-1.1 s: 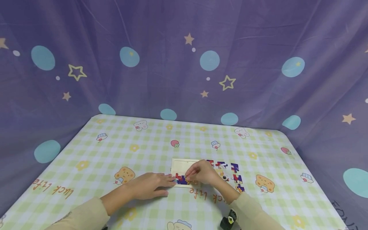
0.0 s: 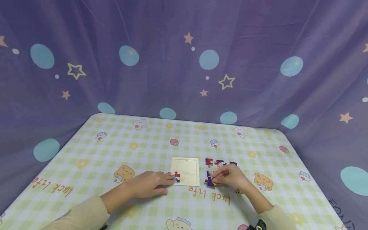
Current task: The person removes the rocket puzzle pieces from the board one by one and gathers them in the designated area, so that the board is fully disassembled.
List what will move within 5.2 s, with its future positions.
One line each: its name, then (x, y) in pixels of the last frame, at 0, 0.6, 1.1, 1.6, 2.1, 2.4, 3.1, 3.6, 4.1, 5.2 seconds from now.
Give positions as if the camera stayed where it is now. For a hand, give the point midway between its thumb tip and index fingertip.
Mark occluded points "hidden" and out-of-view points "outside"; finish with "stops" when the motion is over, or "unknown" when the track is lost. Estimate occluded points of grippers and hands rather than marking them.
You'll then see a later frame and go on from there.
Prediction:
dark blue and red puzzle piece: (210, 181) (225, 190) (226, 189) stops
right hand: (208, 179) (222, 186) (223, 186) (222, 184) (213, 178) (201, 174) (183, 175) (177, 176) (173, 174) (173, 173)

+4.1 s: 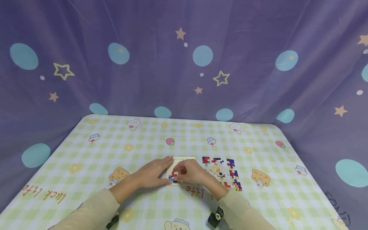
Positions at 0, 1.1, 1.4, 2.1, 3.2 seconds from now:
red and light blue puzzle piece: (173, 178) (172, 178) (173, 178) (177, 176) (206, 185)
right hand: (170, 175) (169, 174) (169, 174) (174, 172) (201, 179)

